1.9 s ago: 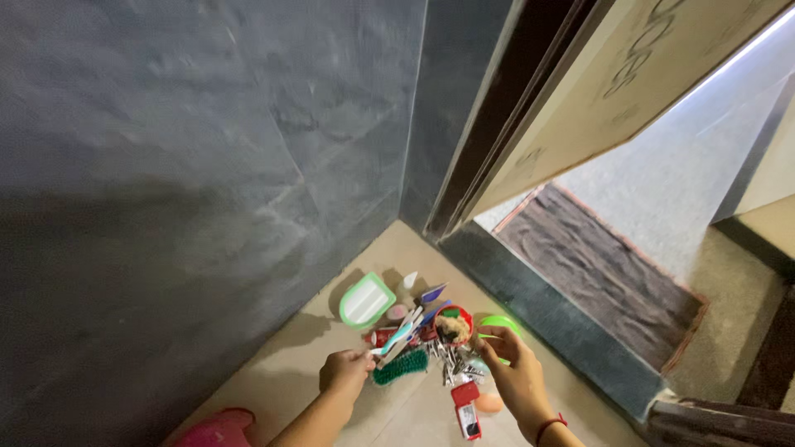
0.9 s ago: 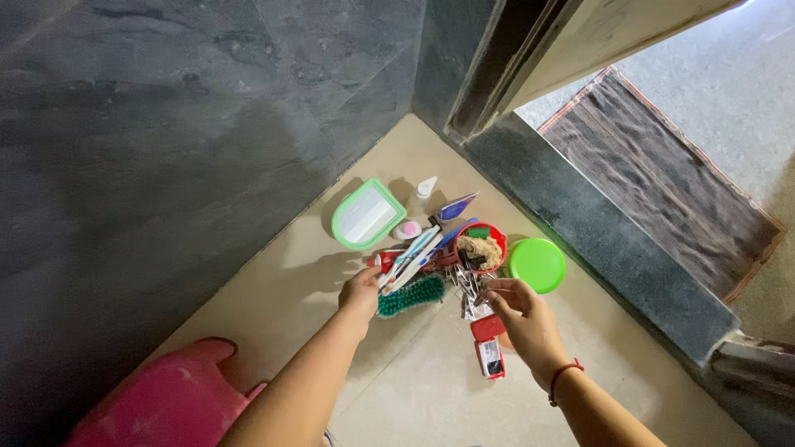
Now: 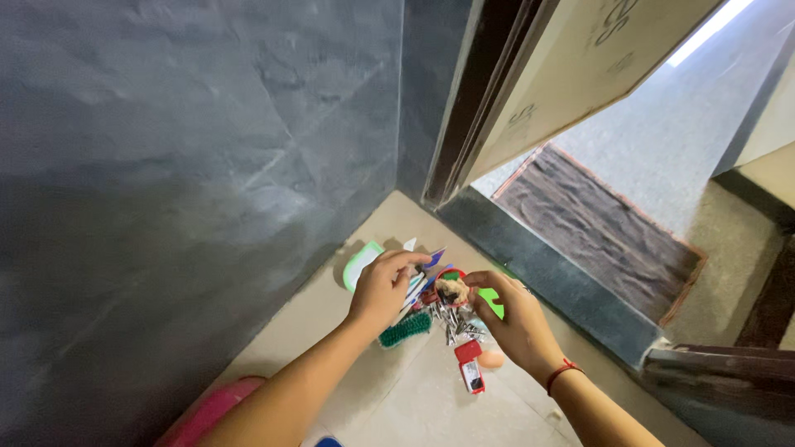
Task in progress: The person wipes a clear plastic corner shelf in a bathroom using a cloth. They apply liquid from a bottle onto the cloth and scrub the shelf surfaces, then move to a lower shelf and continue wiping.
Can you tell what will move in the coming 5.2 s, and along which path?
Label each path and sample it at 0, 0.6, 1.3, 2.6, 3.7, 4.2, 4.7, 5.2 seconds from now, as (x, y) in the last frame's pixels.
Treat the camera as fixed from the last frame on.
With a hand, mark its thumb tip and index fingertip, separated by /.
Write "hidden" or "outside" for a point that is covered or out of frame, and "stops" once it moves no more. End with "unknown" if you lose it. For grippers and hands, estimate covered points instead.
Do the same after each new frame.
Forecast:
beige fibrous scrubbing cloth: (452, 291) (452, 291) (452, 291) (452, 291) (452, 291) (452, 291) (512, 295) (517, 300)
small black stick-shaped piece: (448, 297) (448, 297) (448, 297) hidden (448, 331) (425, 375) stops
left hand: (407, 273)/(424, 260) (426, 258)/(440, 249) (427, 299)/(429, 292) (462, 302)/(470, 301) (456, 335)/(464, 322) (454, 304)/(458, 287) (468, 292)/(460, 285) (469, 293)/(460, 291)
right hand: (471, 296)/(468, 283) (505, 287)/(502, 265) (495, 323)/(492, 310) (492, 333)/(489, 302) (501, 359)/(497, 333) (492, 344)/(488, 318) stops

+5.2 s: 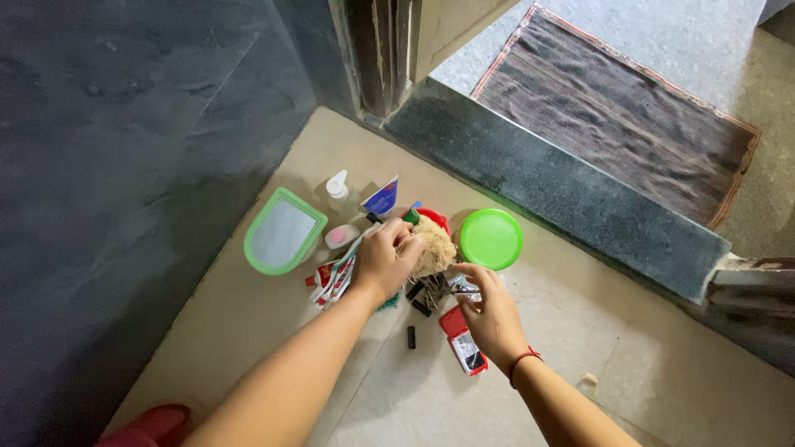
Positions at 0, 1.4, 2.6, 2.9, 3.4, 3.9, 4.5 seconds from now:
left hand: (418, 238)/(408, 238) (414, 244)/(396, 216) unknown
right hand: (462, 298)/(454, 268) (437, 273)/(439, 232) unknown

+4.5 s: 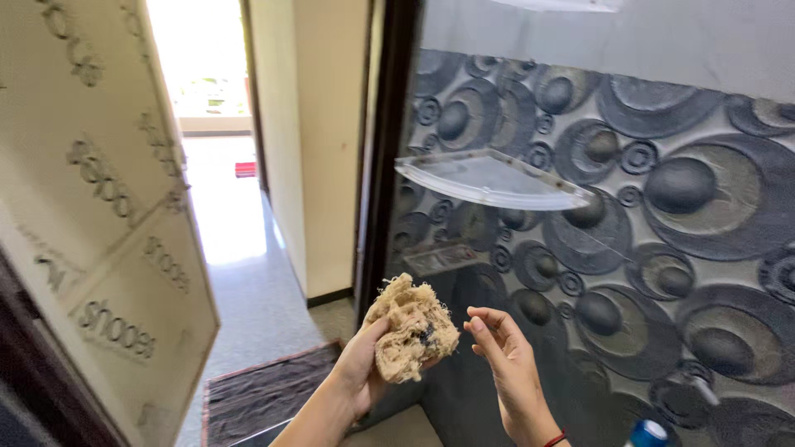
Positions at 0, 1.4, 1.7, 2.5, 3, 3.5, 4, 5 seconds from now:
beige fibrous scrubbing cloth: (411, 329) (571, 443) (578, 446) outside outside outside outside (558, 401)
blue tap knob: (647, 433) (648, 414) (642, 411) (631, 412) (632, 414) (630, 412) (629, 413) (612, 420)
left hand: (390, 312)/(412, 304) (565, 430)/(565, 419) (570, 433)/(572, 426) outside/(579, 443) (571, 445)/outside (572, 442)/outside outside (559, 395)/(566, 395)
right hand: (476, 321)/(469, 315) (634, 429)/(634, 401) (626, 428)/(624, 399) (624, 431)/(616, 407) (625, 433)/(618, 408) (625, 429)/(619, 405) (618, 426)/(623, 404) (607, 433)/(614, 410)

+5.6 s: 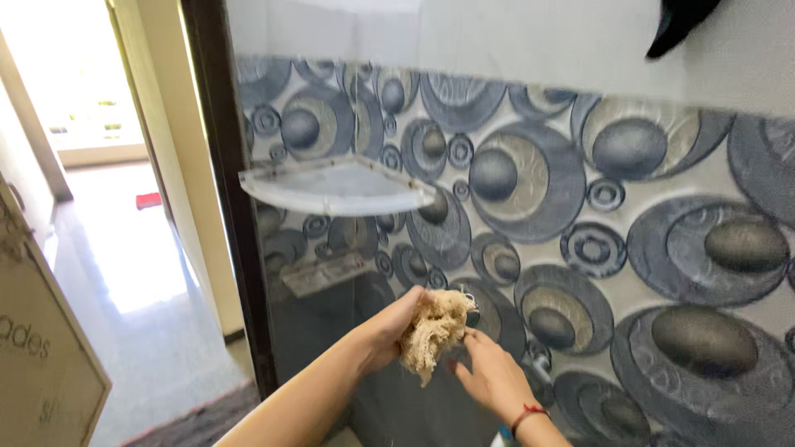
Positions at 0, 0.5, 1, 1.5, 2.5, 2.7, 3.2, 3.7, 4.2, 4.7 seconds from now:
beige fibrous scrubbing cloth: (436, 328) (388, 241) (326, 128) (276, 4) outside (330, 15) (346, 27) (356, 19) (378, 13) (377, 13)
left hand: (425, 291)/(452, 311) (391, 216)/(400, 221) (329, 105)/(328, 104) outside outside (341, 14)/outside (350, 30)/(352, 25) (353, 22)/(361, 13) (372, 16)/(384, 12) (381, 10)/(394, 7)
right hand: (453, 364)/(463, 340) (435, 291)/(437, 259) (394, 195)/(398, 169) (379, 86)/(379, 56) (397, 28)/(379, 1) (398, 30)/(387, 5) (390, 28)/(380, 4) (393, 24)/outside (394, 26)/(402, 2) (392, 20)/outside

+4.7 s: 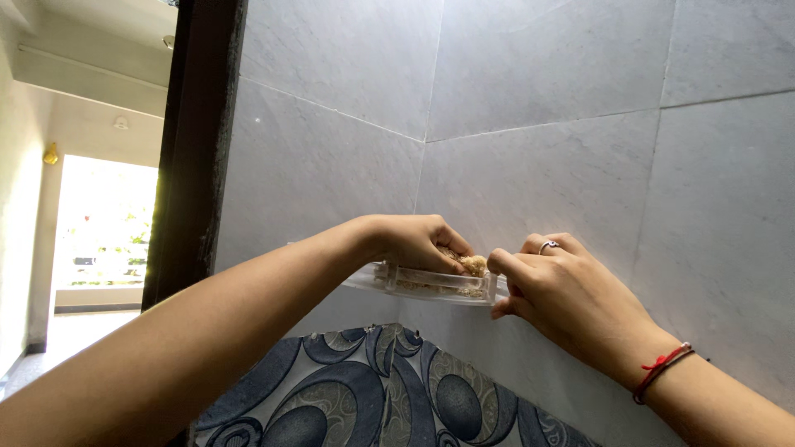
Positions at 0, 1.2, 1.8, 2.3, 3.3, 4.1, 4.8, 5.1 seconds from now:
beige fibrous scrubbing cloth: (452, 273) (411, 270) (448, 281) (431, 273) (381, 261) (362, 258) (406, 262) (399, 263)
left hand: (462, 276)/(475, 266) (405, 268)/(444, 269) (467, 279)/(487, 271) (444, 276)/(453, 263) (387, 259)/(385, 252) (364, 253)/(365, 245) (418, 260)/(408, 254) (401, 256)/(415, 262)
right hand: (489, 315)/(495, 264) (496, 319)/(498, 276) (502, 317)/(503, 280) (499, 317)/(506, 284) (502, 317)/(501, 282) stops

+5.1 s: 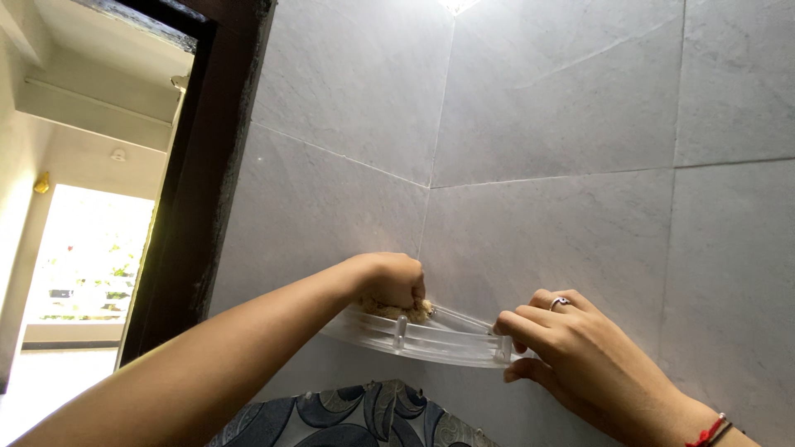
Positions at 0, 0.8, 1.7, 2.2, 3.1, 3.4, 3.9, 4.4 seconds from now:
beige fibrous scrubbing cloth: (400, 309) (435, 329) (453, 328) (413, 315) (418, 320) (436, 335) (454, 340) (446, 335)
left hand: (402, 303)/(416, 308) (462, 334)/(473, 333) (441, 326)/(471, 325) (405, 297)/(428, 308) (441, 319)/(456, 319) (473, 330)/(496, 335) (499, 334)/(531, 338) (488, 331)/(521, 357)
right hand: (504, 377)/(504, 341) (511, 381)/(511, 348) (511, 381)/(509, 349) (511, 377)/(515, 352) (529, 339)/(521, 314) (536, 330)/(531, 306) (536, 307)/(533, 311) (526, 311)/(527, 305)

